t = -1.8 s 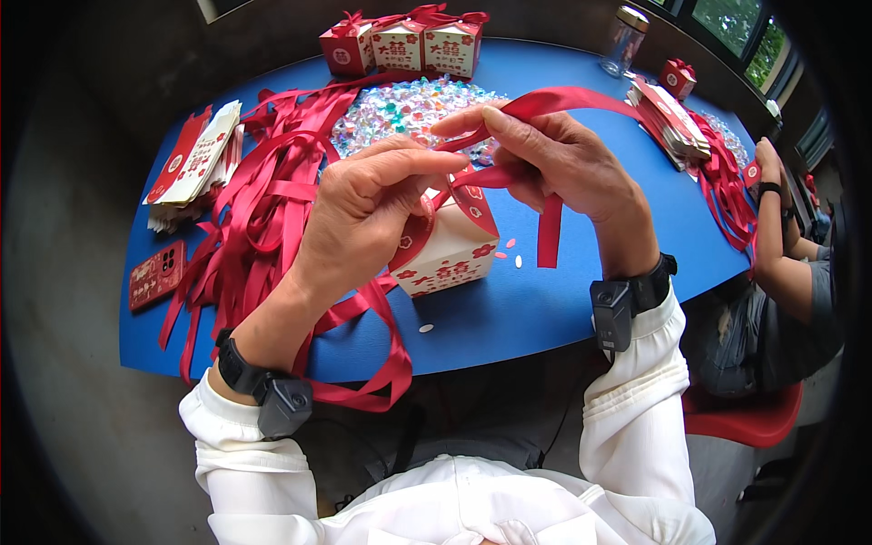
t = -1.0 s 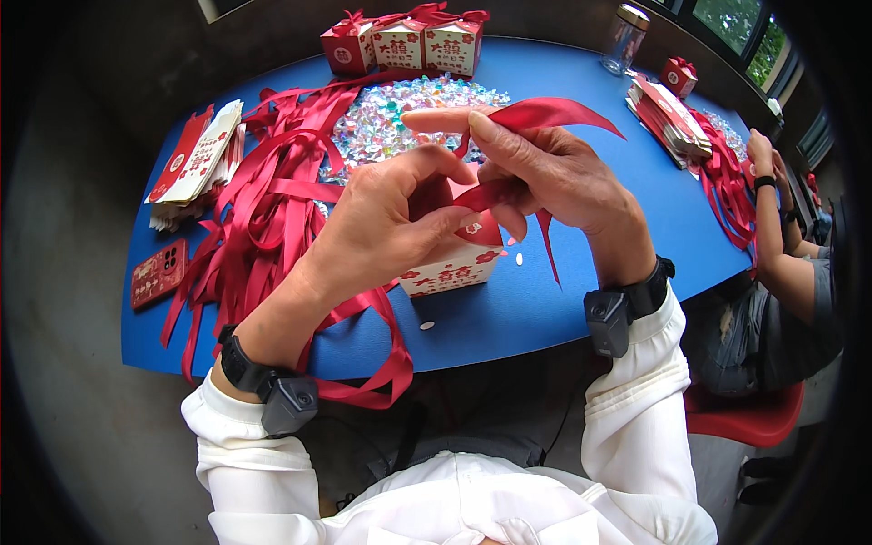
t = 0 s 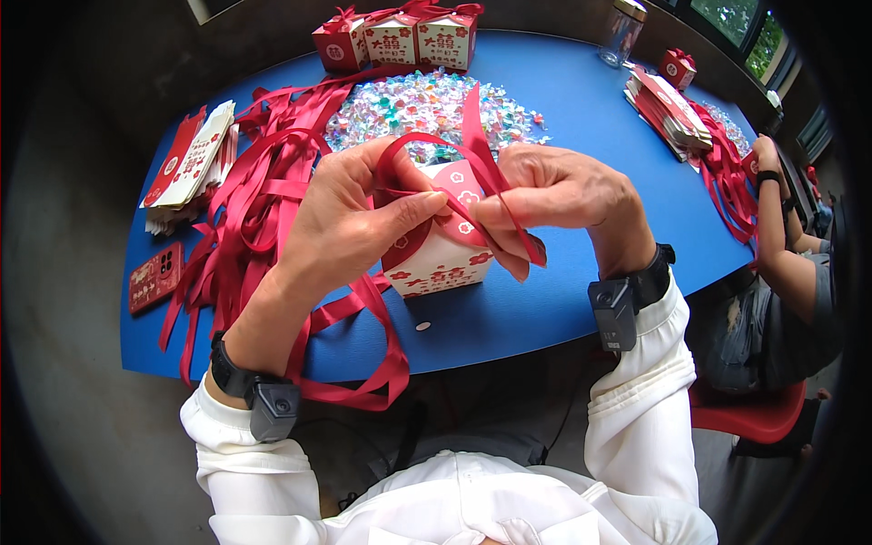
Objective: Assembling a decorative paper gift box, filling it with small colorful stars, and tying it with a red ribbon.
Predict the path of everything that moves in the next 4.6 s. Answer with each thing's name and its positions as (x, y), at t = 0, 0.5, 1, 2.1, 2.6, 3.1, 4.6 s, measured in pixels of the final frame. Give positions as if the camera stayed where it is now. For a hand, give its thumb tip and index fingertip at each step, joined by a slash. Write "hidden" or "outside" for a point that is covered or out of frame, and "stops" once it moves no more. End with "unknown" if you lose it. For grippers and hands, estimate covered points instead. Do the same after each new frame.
red satin ribbon: (463, 204) (454, 206) (466, 191) (438, 190) (434, 172) stops
left hand: (442, 194)/(431, 189) (449, 198)/(434, 189) (439, 198)/(421, 189) (420, 188)/(415, 170) (425, 183)/(406, 165) (420, 182)/(401, 177) (424, 183)/(410, 176)
right hand: (474, 214)/(526, 262) (493, 264)/(529, 254) (470, 264)/(508, 249) (451, 197)/(447, 187) (440, 177)/(430, 159) (451, 196)/(440, 158) (461, 151)/(464, 140)

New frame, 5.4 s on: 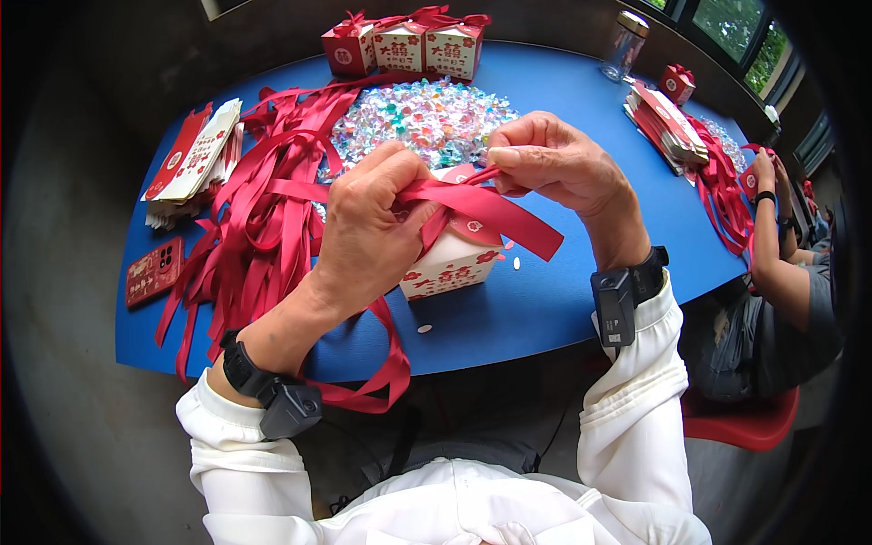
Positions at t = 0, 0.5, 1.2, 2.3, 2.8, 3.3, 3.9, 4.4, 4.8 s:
red satin ribbon: (456, 196) (457, 194) (448, 203) (437, 206) (437, 216) (434, 221) (443, 214) stops
left hand: (434, 196)/(420, 192) (436, 194)/(419, 192) (377, 208)/(396, 197) (354, 214)/(410, 214) (244, 160)/(379, 282) (200, 158)/(304, 167) (409, 209)/(400, 211) (408, 223)/(411, 211) (410, 229)/(415, 214)
right hand: (495, 144)/(494, 177) (503, 113)/(484, 153) (459, 144)/(471, 194) (459, 151)/(474, 201) (458, 158)/(475, 208) (455, 166)/(471, 211) (504, 102)/(497, 138) (514, 202)/(519, 206) (438, 143)/(418, 108)

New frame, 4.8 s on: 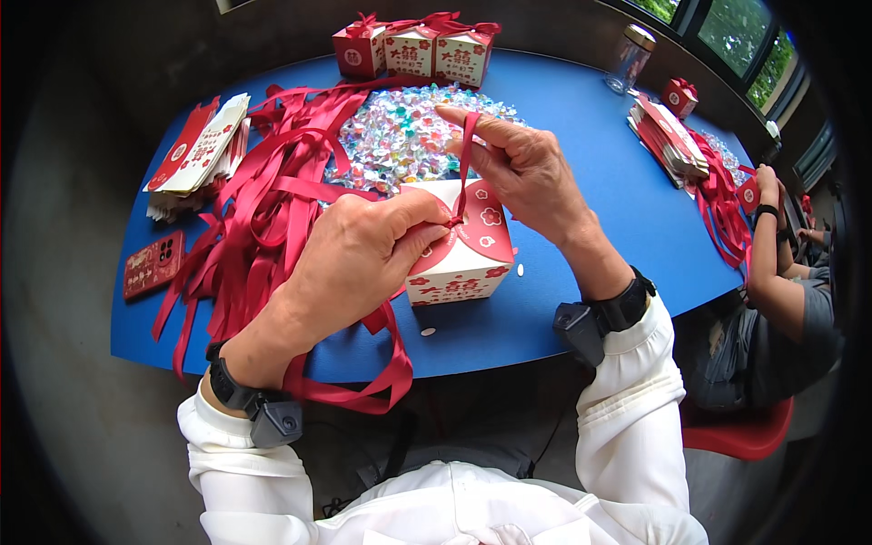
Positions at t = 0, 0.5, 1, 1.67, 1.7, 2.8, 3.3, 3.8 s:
red satin ribbon: (458, 218) (450, 220) (464, 200) (472, 202) (471, 203) (466, 217) (463, 216) (457, 215)
left hand: (425, 231)/(430, 216) (423, 209)/(411, 216) (404, 213)/(451, 204) (432, 225)/(455, 199) (433, 226)/(456, 201) (434, 220)/(454, 202) (443, 213)/(445, 208) (425, 215)/(435, 210)
right hand: (454, 148)/(437, 112) (491, 255)/(469, 227) (467, 246)/(475, 223) (449, 239)/(490, 214) (448, 239)/(492, 214) (445, 227)/(465, 217) (459, 223)/(477, 216) (466, 225)/(472, 216)

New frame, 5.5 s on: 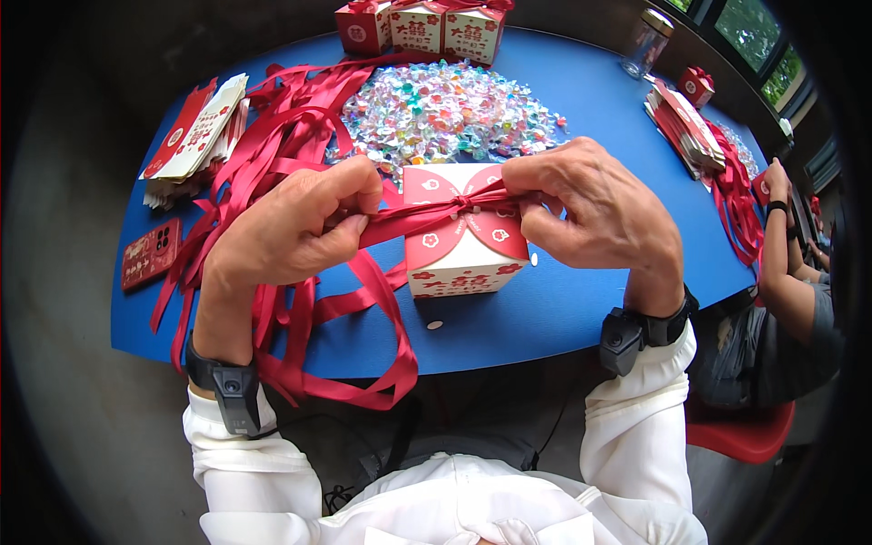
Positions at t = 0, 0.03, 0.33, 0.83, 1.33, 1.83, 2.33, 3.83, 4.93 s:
red and white paper gift box: (463, 232) (465, 231) (463, 231) (458, 233) (452, 232) (441, 169) outside outside outside
red satin ribbon: (462, 203) (464, 203) (461, 204) (462, 197) (460, 197) (448, 116) outside outside outside
left hand: (345, 218)/(358, 206) (345, 217)/(356, 206) (348, 224)/(359, 208) (367, 244)/(383, 185) (374, 247)/(399, 171) (379, 191)/(379, 151) (364, 193)/(361, 164) (362, 193)/(353, 176) (360, 191)/(344, 183)
right hand: (541, 211)/(519, 188) (541, 210)/(519, 188) (543, 213)/(518, 191) (538, 255)/(526, 133) (499, 295)/(455, 97) (479, 175)/(465, 54) outside outside outside

